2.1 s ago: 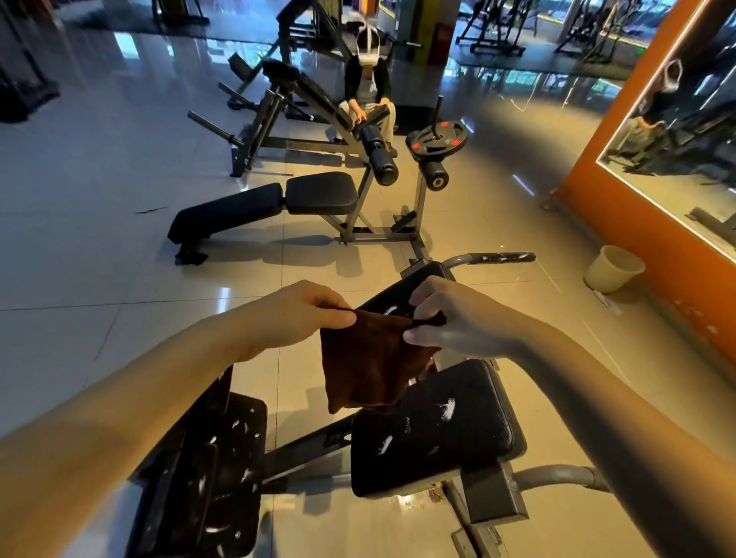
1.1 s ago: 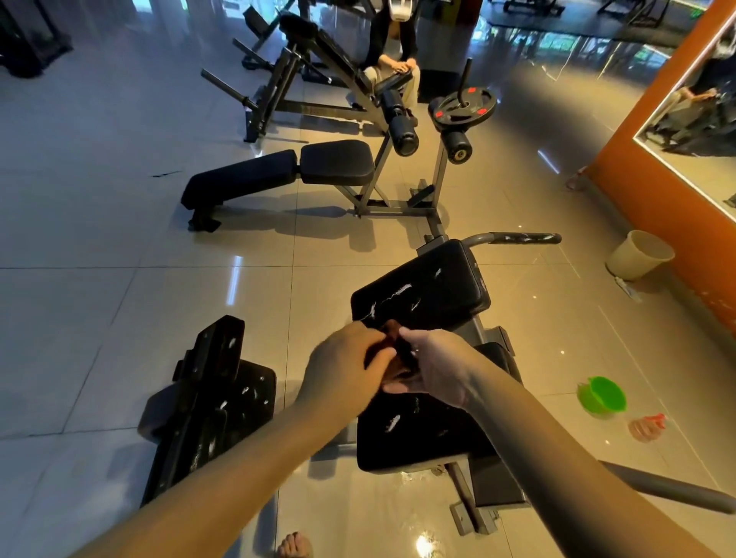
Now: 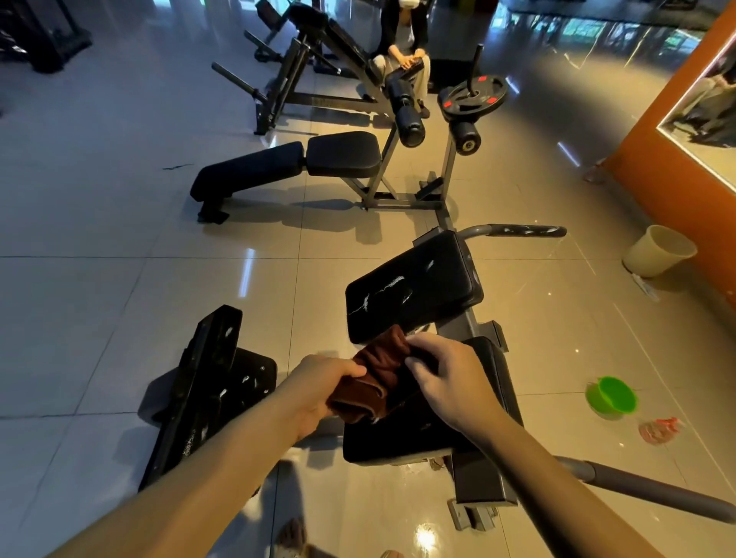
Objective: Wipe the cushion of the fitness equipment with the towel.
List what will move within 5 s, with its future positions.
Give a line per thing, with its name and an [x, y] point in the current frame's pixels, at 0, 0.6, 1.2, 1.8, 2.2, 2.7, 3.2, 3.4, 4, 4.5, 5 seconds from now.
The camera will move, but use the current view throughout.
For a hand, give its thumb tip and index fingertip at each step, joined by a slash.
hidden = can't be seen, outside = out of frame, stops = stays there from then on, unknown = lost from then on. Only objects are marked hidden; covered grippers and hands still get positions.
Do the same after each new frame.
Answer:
brown towel: [375, 375] [434, 376] [447, 408] [458, 399] [381, 414] [366, 419] [381, 429] [391, 389] [411, 369] [395, 383] [387, 402]
left hand: [364, 372]/[365, 373] [424, 380]/[431, 360] [439, 383]/[435, 371] [482, 421]/[458, 381] [388, 426]/[380, 404] [370, 436]/[362, 413] [385, 452]/[381, 422] [398, 396]/[388, 379] [417, 377]/[408, 360] [402, 392]/[395, 372] [396, 414]/[391, 392]
right hand: [405, 355]/[394, 342] [428, 372]/[413, 370] [491, 361]/[494, 361] [498, 356]/[501, 355] [497, 355]/[499, 355] [507, 361]/[499, 356] [508, 361]/[500, 356] [508, 361]/[500, 357] [506, 361]/[498, 344] stops

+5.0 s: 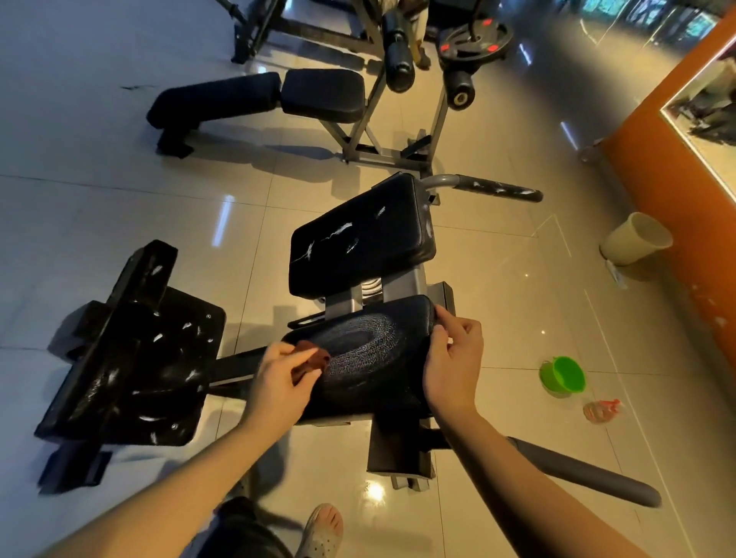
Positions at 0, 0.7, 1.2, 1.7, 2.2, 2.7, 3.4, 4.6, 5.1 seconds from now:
brown towel: [309, 359] [342, 342] [356, 348] [390, 331] [329, 346] [306, 363] [383, 356] [307, 356] [315, 386]
left hand: [317, 373]/[316, 349] [348, 356]/[347, 331] [358, 364]/[359, 336] [390, 346]/[394, 319] [331, 361]/[334, 337] [297, 384]/[309, 362] [371, 380]/[388, 355] [305, 378]/[319, 351] [299, 408]/[321, 381]
right hand: [441, 323]/[437, 303] [390, 419]/[418, 328] [385, 419]/[422, 322] [376, 403]/[435, 310] [384, 410]/[441, 314] [388, 414]/[443, 315] [443, 343]/[442, 324] [450, 346]/[449, 323] [449, 348]/[448, 324]

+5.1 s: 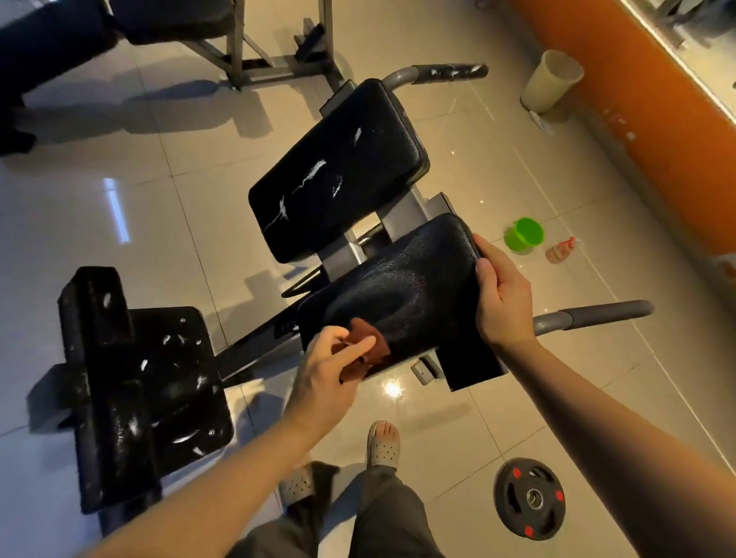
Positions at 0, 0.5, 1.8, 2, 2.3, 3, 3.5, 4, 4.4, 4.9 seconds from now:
brown towel: [365, 347] [392, 339] [326, 343] [391, 276] [331, 326] [353, 287] [365, 308] [413, 286] [347, 298] [356, 306]
left hand: [359, 372]/[369, 340] [382, 373]/[395, 338] [326, 363]/[333, 340] [397, 284]/[396, 265] [331, 342]/[333, 317] [358, 292]/[354, 271] [369, 331]/[371, 302] [421, 295]/[419, 280] [344, 307]/[351, 299] [351, 320]/[360, 308]

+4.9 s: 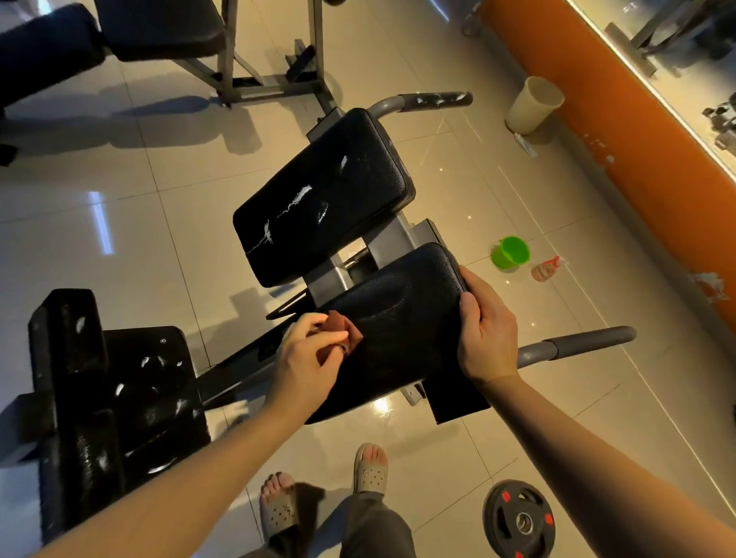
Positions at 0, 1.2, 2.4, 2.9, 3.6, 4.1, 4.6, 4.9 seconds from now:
brown towel: [340, 335] [405, 289] [434, 334] [414, 318] [387, 353] [441, 298] [433, 287] [318, 343]
left hand: [335, 350]/[345, 337] [402, 298]/[407, 287] [431, 351]/[432, 343] [411, 335]/[414, 331] [386, 373]/[389, 366] [438, 317]/[443, 309] [427, 303]/[430, 295] [321, 355]/[325, 350]

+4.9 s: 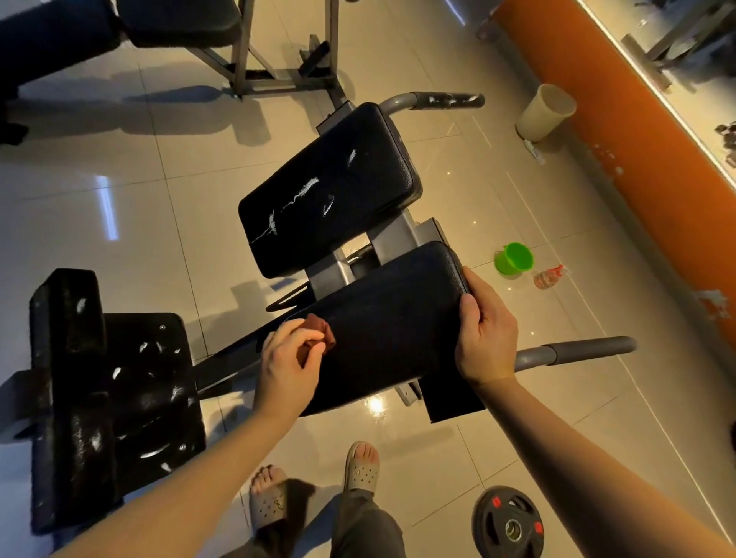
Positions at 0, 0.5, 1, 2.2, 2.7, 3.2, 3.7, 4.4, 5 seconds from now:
brown towel: [317, 335] [343, 306] [376, 292] [310, 323] [330, 347] [370, 348] [386, 359] [310, 337] [340, 300]
left hand: [319, 347]/[324, 342] [345, 319]/[347, 315] [375, 310]/[377, 307] [312, 337]/[316, 334] [324, 366]/[330, 361] [361, 369]/[367, 365] [379, 374]/[387, 346] [309, 344]/[311, 323] [340, 303]/[336, 281]

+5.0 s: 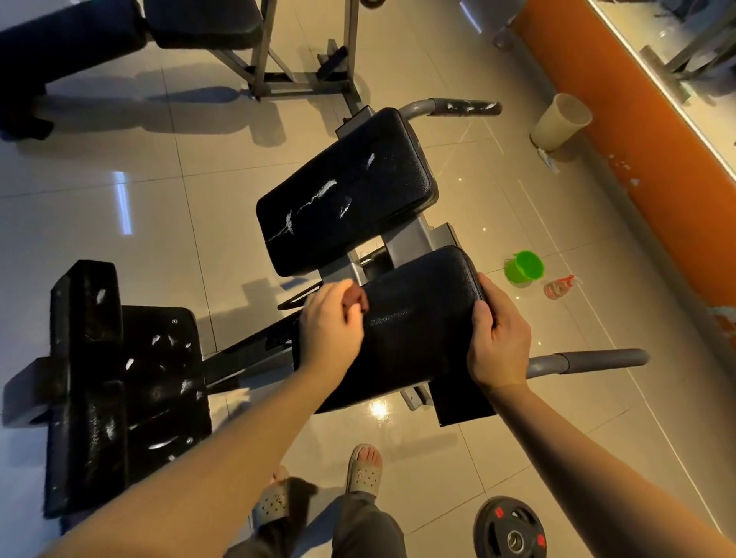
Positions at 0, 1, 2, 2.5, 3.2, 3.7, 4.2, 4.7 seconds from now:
brown towel: [354, 300] [361, 297] [316, 363] [322, 379] [352, 356] [355, 348] [371, 328] [391, 300]
left hand: [353, 303]/[350, 282] [361, 301]/[363, 283] [317, 373]/[321, 358] [319, 393]/[326, 374] [353, 358]/[354, 342] [354, 348]/[353, 329] [371, 327]/[366, 310] [390, 301]/[389, 284]

